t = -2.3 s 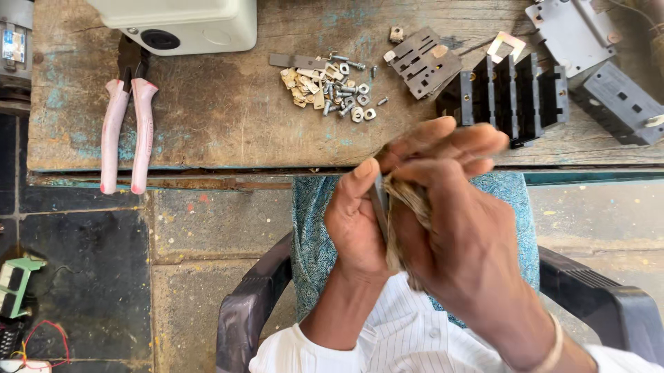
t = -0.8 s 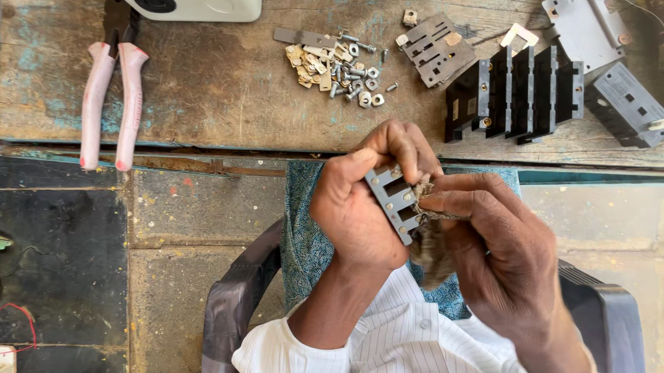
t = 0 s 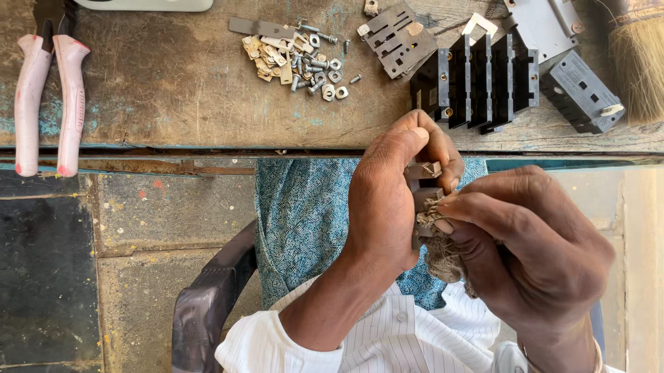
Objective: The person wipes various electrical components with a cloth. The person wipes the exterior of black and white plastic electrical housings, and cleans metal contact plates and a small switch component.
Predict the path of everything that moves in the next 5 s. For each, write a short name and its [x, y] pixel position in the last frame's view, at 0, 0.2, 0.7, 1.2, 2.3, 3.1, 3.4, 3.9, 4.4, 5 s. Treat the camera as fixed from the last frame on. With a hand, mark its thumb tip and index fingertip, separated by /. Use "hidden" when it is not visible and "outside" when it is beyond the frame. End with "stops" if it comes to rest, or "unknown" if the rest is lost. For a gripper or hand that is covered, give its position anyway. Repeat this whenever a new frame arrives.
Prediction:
dirty beige cloth rag: [442, 243] [452, 242] [459, 247] [466, 238] [556, 223] [562, 228] [569, 216] [589, 247] [601, 251] [566, 255]
E-shaped grey metal contactor core: [425, 197] [427, 199] [430, 203] [428, 197] [510, 171] [496, 180] [511, 179] [561, 211] [591, 214] [591, 238]
left hand: [413, 136]/[432, 159] [416, 133]/[428, 156] [423, 139]/[436, 161] [422, 136]/[434, 164] [486, 198]/[471, 197] [473, 197]/[464, 197] [487, 199]/[473, 205] [510, 218]/[526, 215] [489, 191]/[493, 191] [558, 235]/[514, 232]
right hand: [446, 217]/[456, 198] [437, 248]/[443, 221] [446, 242]/[448, 213] [430, 277]/[450, 219] [529, 237]/[566, 190] [555, 237]/[571, 204] [529, 222]/[586, 167] [506, 238]/[561, 153] [535, 252]/[592, 172] [520, 270]/[566, 194]

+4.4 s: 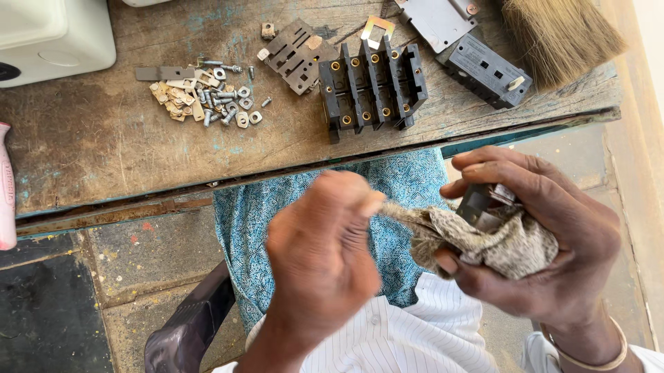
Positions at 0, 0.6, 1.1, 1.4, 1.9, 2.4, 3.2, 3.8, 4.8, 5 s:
dirty beige cloth rag: [493, 240] [468, 249] [465, 227] [462, 240] [450, 202] [508, 263] [641, 197] [470, 195] stops
E-shaped grey metal contactor core: [482, 204] [499, 225] [511, 239] hidden hidden hidden [420, 186] [432, 202] [426, 198] [425, 199]
left hand: [385, 200]/[387, 200] [445, 234]/[413, 236] [439, 251]/[401, 270] [447, 227]/[437, 183] [441, 202]/[427, 134] [411, 195]/[432, 182] [409, 179]/[431, 169] [424, 196]/[452, 174] [413, 192]/[453, 156] [411, 187]/[427, 160]
right hand: [442, 250]/[476, 163] [441, 268]/[466, 186] [440, 258]/[484, 177] [439, 266]/[478, 174] [441, 253]/[461, 184] [577, 244]/[544, 243] [523, 161]/[515, 150] [462, 194]/[459, 170] [452, 199]/[479, 177] [440, 216]/[470, 165]

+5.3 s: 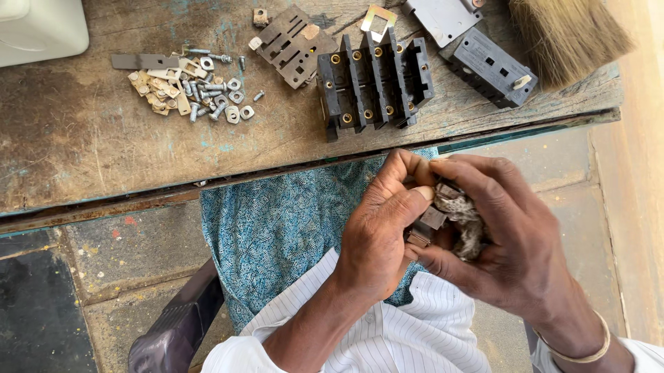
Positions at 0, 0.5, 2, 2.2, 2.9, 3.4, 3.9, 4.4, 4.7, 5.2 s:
dirty beige cloth rag: [464, 220] [467, 227] [409, 171] [398, 206] [372, 311] [423, 264] [581, 216] [429, 241] [474, 238] [435, 243]
E-shaped grey metal contactor core: [433, 216] [439, 224] [590, 210] [561, 219] [418, 198] [351, 174] [433, 231] [415, 187] [365, 187] [394, 214]
left hand: [422, 193]/[429, 183] [407, 187]/[402, 187] [162, 171]/[207, 175] [224, 203]/[263, 216] [432, 214]/[452, 197] [369, 209]/[400, 184] [443, 269]/[473, 199] [404, 195]/[423, 159] [334, 162]/[359, 131] [380, 228]/[404, 188]
right hand: [408, 261]/[440, 165] [416, 254]/[445, 178] [583, 217]/[562, 173] [551, 241]/[561, 177] [394, 264]/[424, 156] [454, 226]/[441, 216] [621, 160]/[616, 132] [407, 246]/[426, 225] [525, 241]/[501, 224] [399, 240]/[426, 212]

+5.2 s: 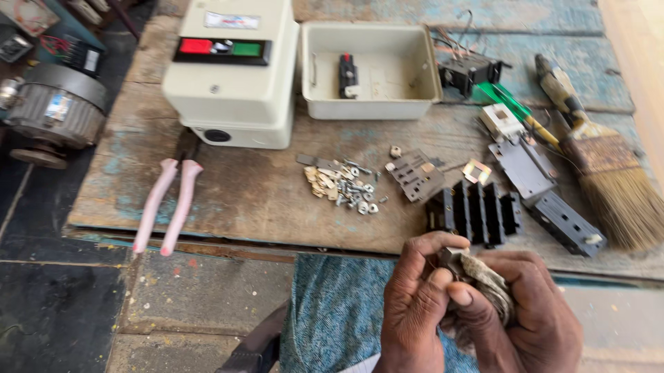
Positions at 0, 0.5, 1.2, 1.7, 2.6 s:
dirty beige cloth rag: [482, 290] [508, 303] [427, 288] [479, 286] [457, 291]
E-shaped grey metal contactor core: [452, 261] [393, 247] [403, 230] [416, 232] [436, 223]
left hand: [442, 269]/[460, 243] [375, 219]/[418, 228] [417, 233]/[422, 211] [385, 209]/[431, 207] [434, 229]/[444, 222]
right hand: [453, 284]/[475, 266] [506, 276]/[506, 257] [427, 259]/[431, 261] [553, 244]/[525, 257] [466, 279]/[458, 280]

